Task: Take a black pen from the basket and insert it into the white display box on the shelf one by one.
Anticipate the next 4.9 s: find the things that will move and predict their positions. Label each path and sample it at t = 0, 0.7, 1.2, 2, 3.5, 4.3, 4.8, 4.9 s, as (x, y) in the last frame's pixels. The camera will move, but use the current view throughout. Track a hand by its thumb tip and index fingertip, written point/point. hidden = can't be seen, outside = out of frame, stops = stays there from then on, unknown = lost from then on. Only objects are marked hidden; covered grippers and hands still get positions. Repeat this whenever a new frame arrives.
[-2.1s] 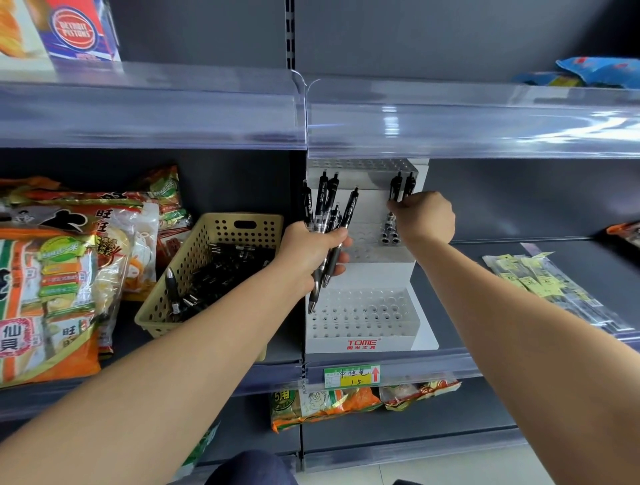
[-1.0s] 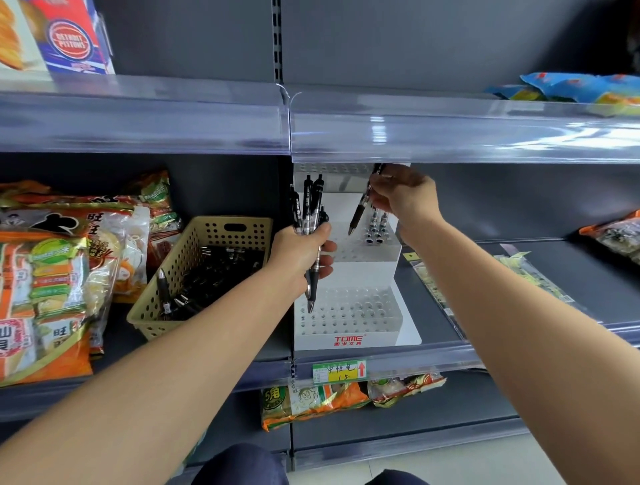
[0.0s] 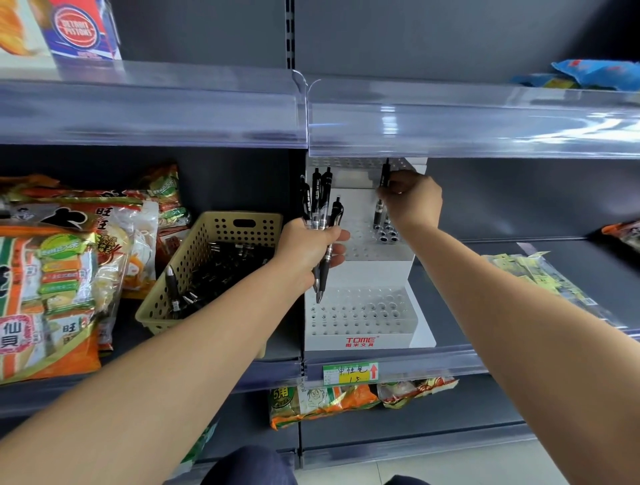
black click pen: (329, 247) (326, 247) (332, 246) (372, 204) (370, 203) (369, 204) (372, 195) (372, 195)
left hand: (336, 231)/(329, 229) (335, 231)/(327, 229) (341, 231)/(335, 230) (337, 218)/(332, 220) (334, 228)/(333, 224) (333, 228)/(331, 223) (341, 226)/(340, 225) (344, 226)/(342, 225)
right hand: (382, 188)/(380, 180) (390, 197)/(389, 210) (375, 199)/(374, 214) (379, 181)/(380, 182) (373, 178)/(376, 200) (373, 187)/(379, 203) (334, 191)/(335, 200) (333, 193)/(337, 197)

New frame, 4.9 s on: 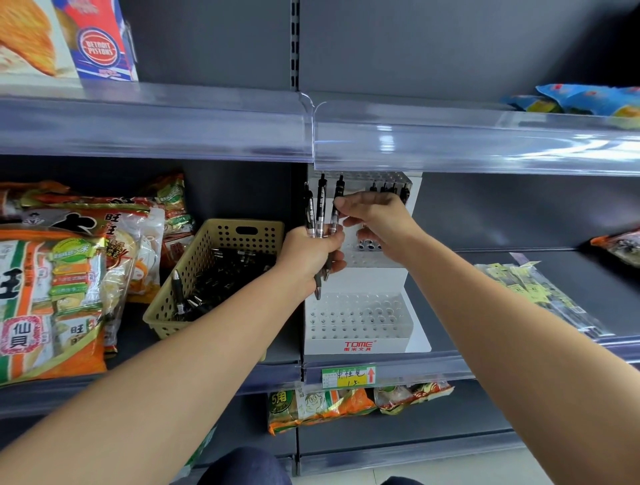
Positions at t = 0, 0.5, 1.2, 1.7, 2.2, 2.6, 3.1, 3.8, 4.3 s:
bunch of black pens: (317, 225) (308, 224) (302, 226) (296, 224) (296, 226) (296, 227) (301, 227) hidden hidden
black click pen: (335, 215) (356, 217) (361, 199) (359, 202) (357, 211) (357, 214) (357, 207) stops
black click pen: hidden hidden (308, 223) (302, 221) (303, 224) (303, 225) (310, 224) (328, 211) (351, 202)
left hand: (344, 234)/(342, 233) (327, 223)/(327, 231) (313, 223)/(316, 226) (305, 219)/(307, 223) (307, 223)/(307, 227) (307, 224)/(309, 229) (314, 224)/(317, 229) (308, 222)/(314, 230) (294, 229)/(302, 236)
right hand: (334, 203)/(338, 207) (353, 193)/(363, 197) (359, 177)/(363, 189) (355, 186)/(362, 192) (354, 195)/(363, 211) (355, 202)/(366, 216) (341, 195)/(340, 216) (340, 189)/(346, 189) (358, 176)/(356, 181)

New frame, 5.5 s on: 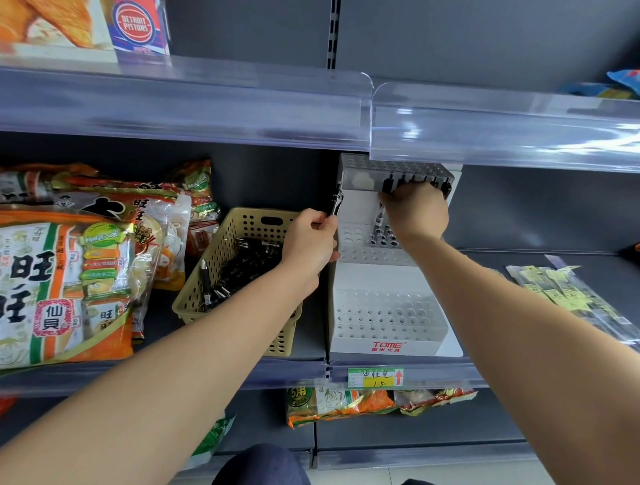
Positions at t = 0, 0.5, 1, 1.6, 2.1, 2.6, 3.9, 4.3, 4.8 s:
black click pen: (333, 228) (340, 221) (346, 227) (374, 198) (374, 197) (377, 197) hidden hidden hidden
left hand: (330, 214)/(332, 215) (335, 211)/(340, 214) (343, 217)/(356, 225) (340, 221)/(340, 219) stops
right hand: (387, 187)/(390, 209) (376, 187)/(388, 214) (351, 209)/(355, 209) (384, 163)/(389, 173) (380, 165)/(381, 175) (375, 176)/(377, 169) (400, 178)/(387, 190) (391, 171)/(387, 178) (388, 171)/(389, 180)

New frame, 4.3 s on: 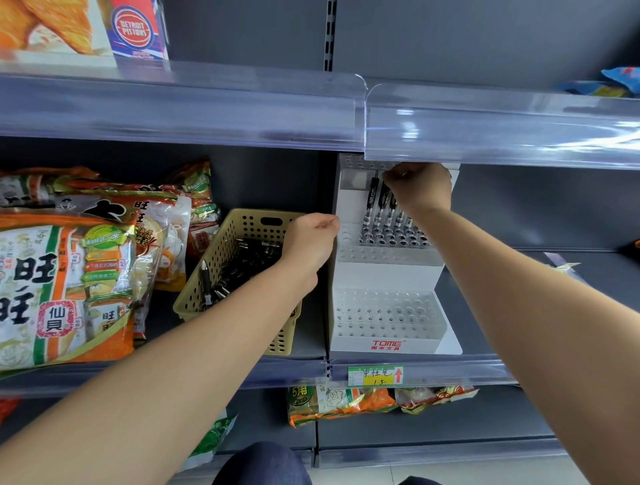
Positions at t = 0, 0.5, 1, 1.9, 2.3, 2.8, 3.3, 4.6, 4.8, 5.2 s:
bunch of black pens: hidden hidden hidden hidden hidden hidden hidden (250, 237) (259, 239) (264, 238)
left hand: (336, 221)/(337, 216) (336, 223)/(337, 216) (335, 222)/(334, 217) (307, 237)/(315, 241) (269, 284)/(263, 272) (287, 310)/(253, 294) (266, 312)/(249, 301) (241, 235)/(232, 232) (253, 236)/(256, 245) (263, 249)/(269, 232)
right hand: (388, 171)/(385, 177) (385, 171)/(387, 180) (388, 171)/(385, 175) (332, 217)/(328, 218) (287, 266)/(294, 269) (286, 273)/(289, 276) (295, 271)/(286, 270) (273, 237)/(298, 221) (276, 235)/(279, 232) (275, 223)/(268, 220)

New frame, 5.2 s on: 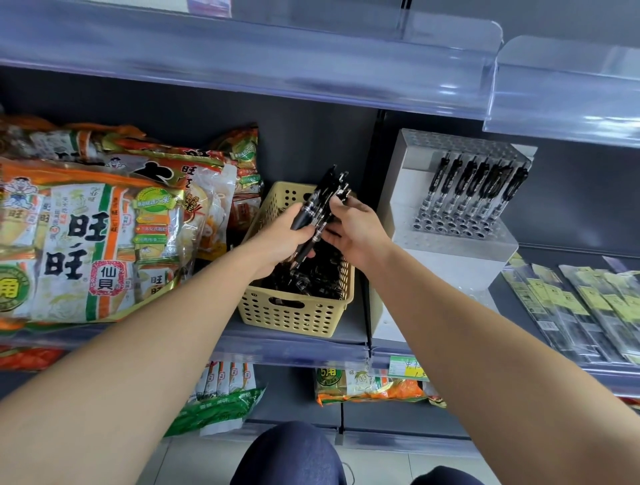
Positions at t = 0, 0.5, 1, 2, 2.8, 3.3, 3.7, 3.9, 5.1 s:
bunch of black pens: (316, 215) (324, 209) (328, 207) (320, 207) (330, 193) (357, 192) (372, 198) stops
black click pen: hidden hidden (339, 231) (346, 226) (377, 185) (439, 172) (435, 172) (430, 172) (422, 191)
left hand: (315, 226)/(321, 208) (318, 230)/(327, 214) (319, 236)/(332, 230) (337, 235)/(344, 242) (342, 212)/(344, 220) (369, 209)/(375, 218) (376, 215)/(380, 224) (376, 214)/(380, 223) (373, 214)/(375, 223)
right hand: (329, 200)/(322, 196) (328, 203)/(329, 187) (333, 195)/(335, 181) (369, 170)/(345, 181) (372, 179)/(384, 177) (437, 157)/(441, 155) (433, 164)/(440, 161) (426, 162)/(436, 162) (419, 186)/(420, 197)

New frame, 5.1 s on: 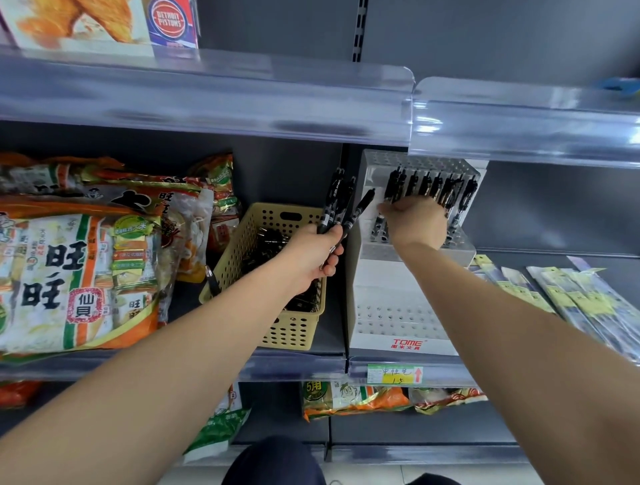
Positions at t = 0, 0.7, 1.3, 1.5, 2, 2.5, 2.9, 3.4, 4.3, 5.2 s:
black click pen: (385, 205) (388, 200) (391, 195) (391, 194) hidden hidden hidden hidden hidden hidden
black click pen: (353, 218) (352, 219) (348, 217) (349, 216) (349, 215) (361, 198) (366, 198) (381, 187) (370, 199) (375, 198)
left hand: (339, 229)/(342, 237) (338, 229)/(341, 236) (334, 226)/(337, 234) (336, 227)/(337, 233) (337, 232)/(347, 237) (331, 230)/(339, 233) (339, 223)/(347, 225) (333, 227)/(340, 226) (329, 230)/(336, 230) (336, 226)/(342, 225)
right hand: (381, 201)/(384, 211) (396, 173)/(402, 163) (398, 170)/(385, 165) (397, 171)/(384, 165) (369, 190)/(365, 189) (366, 180)/(371, 178) (367, 183)/(372, 175) (389, 168)/(394, 179) (378, 191)/(376, 202) (367, 181)/(364, 195)

